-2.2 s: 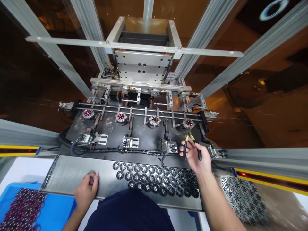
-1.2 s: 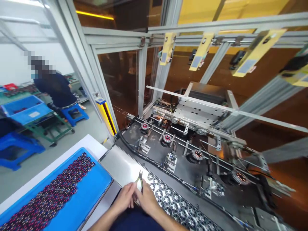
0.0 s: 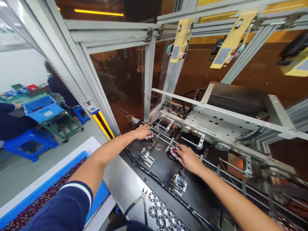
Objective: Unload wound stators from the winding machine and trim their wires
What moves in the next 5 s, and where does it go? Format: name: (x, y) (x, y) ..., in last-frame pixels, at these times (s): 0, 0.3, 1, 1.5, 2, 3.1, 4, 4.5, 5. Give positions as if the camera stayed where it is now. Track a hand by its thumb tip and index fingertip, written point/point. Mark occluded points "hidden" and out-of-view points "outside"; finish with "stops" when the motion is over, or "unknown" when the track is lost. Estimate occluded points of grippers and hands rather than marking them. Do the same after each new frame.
red wound stator: (149, 135) (149, 135) (150, 135) (123, 172) (115, 174) hidden hidden (117, 173) (117, 173)
red wound stator: (175, 152) (176, 152) (184, 158) (144, 207) (124, 179) stops
copper wound stator: (214, 178) (214, 178) (214, 178) (214, 178) (214, 178) (215, 177) (190, 186) (108, 182) hidden
copper wound stator: (283, 223) (283, 223) (283, 223) (283, 223) (283, 223) (276, 218) (283, 225) (235, 206) (118, 185)
left hand: (148, 137)/(150, 132) (148, 137)/(150, 133) (152, 133)/(153, 130) (124, 174)/(123, 174) (118, 184)/(123, 178) (210, 180)/(214, 176) (192, 192)/(193, 194) (112, 183)/(112, 183) (116, 193)/(117, 177)
right hand: (175, 155)/(172, 150) (172, 156)/(170, 149) (179, 161)/(177, 162) (136, 217)/(133, 215) (141, 203)/(137, 197) (273, 221)/(269, 210) (273, 222)/(270, 214) (241, 217)/(228, 210) (122, 200)/(121, 193)

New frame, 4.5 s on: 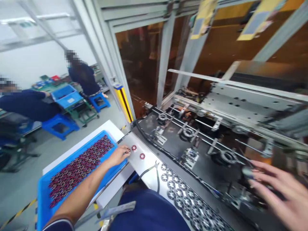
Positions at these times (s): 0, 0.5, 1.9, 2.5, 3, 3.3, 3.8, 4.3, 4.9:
copper wound stator: (248, 173) (134, 156) stops
bare grey stator core: hidden hidden (147, 187) (155, 184) (154, 179) (161, 114) (162, 117) stops
left hand: (131, 152)/(130, 153) (134, 162)/(134, 150) (141, 178)/(157, 174) (152, 187)/(157, 175) (150, 184)/(159, 172) (153, 167)/(154, 163) (149, 168)/(151, 168) (151, 169)/(153, 168) (153, 173)/(155, 171)
right hand: (252, 179)/(240, 175) (139, 165)/(138, 161) (144, 191)/(140, 178) (161, 191)/(154, 181) (156, 179)/(154, 188) (163, 116)/(164, 120) (160, 117)/(160, 115) (160, 119)/(161, 117) (162, 120)/(160, 115)

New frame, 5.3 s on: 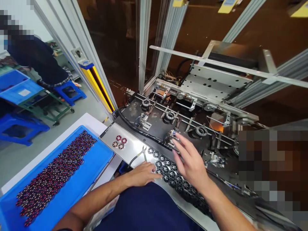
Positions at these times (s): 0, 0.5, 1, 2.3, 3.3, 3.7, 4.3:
bare grey stator core: hidden (154, 173) (164, 184) (173, 111) (169, 116) stops
bare grey stator core: hidden hidden hidden (159, 165) (150, 165) (144, 158) (153, 171)
left hand: (156, 181)/(162, 178) (155, 178)/(155, 175) (164, 192)/(162, 177) (153, 172)/(158, 166) (151, 168)/(151, 163) (146, 158)/(145, 155) (155, 181)/(149, 164)
right hand: (175, 151)/(172, 139) (186, 189)/(183, 177) (168, 185)/(163, 178) (180, 113)/(173, 119) (166, 116)/(166, 114) (171, 121)/(169, 115) (156, 178)/(149, 169)

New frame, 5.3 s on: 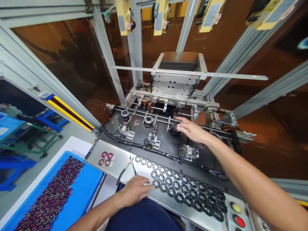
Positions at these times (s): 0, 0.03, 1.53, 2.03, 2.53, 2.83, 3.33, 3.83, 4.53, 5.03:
bare grey stator core: (156, 184) (156, 184) (136, 177) (140, 192) (162, 189) (216, 134) (213, 137) (212, 137) (212, 137) hidden
left hand: (148, 193)/(154, 186) (148, 194)/(155, 187) (137, 182)/(136, 169) (142, 195)/(145, 183) (153, 200)/(158, 179) (139, 175)/(140, 163) (145, 177)/(147, 166) (144, 176)/(146, 165) (135, 177)/(136, 166) (131, 176)/(133, 167)
right hand: (173, 129)/(174, 135) (175, 126)/(176, 132) (147, 186)/(139, 164) (145, 194)/(137, 193) (169, 197)/(168, 202) (214, 133)/(211, 137) (213, 137)/(210, 134) (209, 137)/(207, 133) (214, 148)/(211, 139) (205, 137)/(192, 129)

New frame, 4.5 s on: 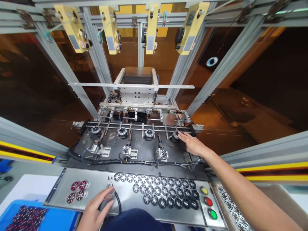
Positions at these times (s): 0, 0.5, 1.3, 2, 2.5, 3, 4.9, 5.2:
left hand: (112, 201)/(113, 187) (108, 203)/(109, 191) (104, 195)/(107, 185) (87, 138)/(91, 131) (96, 134)/(96, 127) (98, 190)/(95, 178) (103, 187)/(101, 187) (102, 187)/(101, 187)
right hand: (179, 144)/(176, 137) (171, 137)/(160, 132) (143, 133)/(132, 130) (130, 132)/(116, 128) unknown

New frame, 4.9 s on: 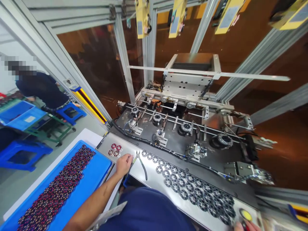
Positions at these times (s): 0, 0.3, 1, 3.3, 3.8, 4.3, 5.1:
left hand: (133, 157)/(131, 157) (132, 156)/(131, 156) (147, 173)/(151, 167) (133, 156)/(131, 155) (133, 156)/(131, 155) (133, 155)/(130, 159) (133, 156)/(129, 162)

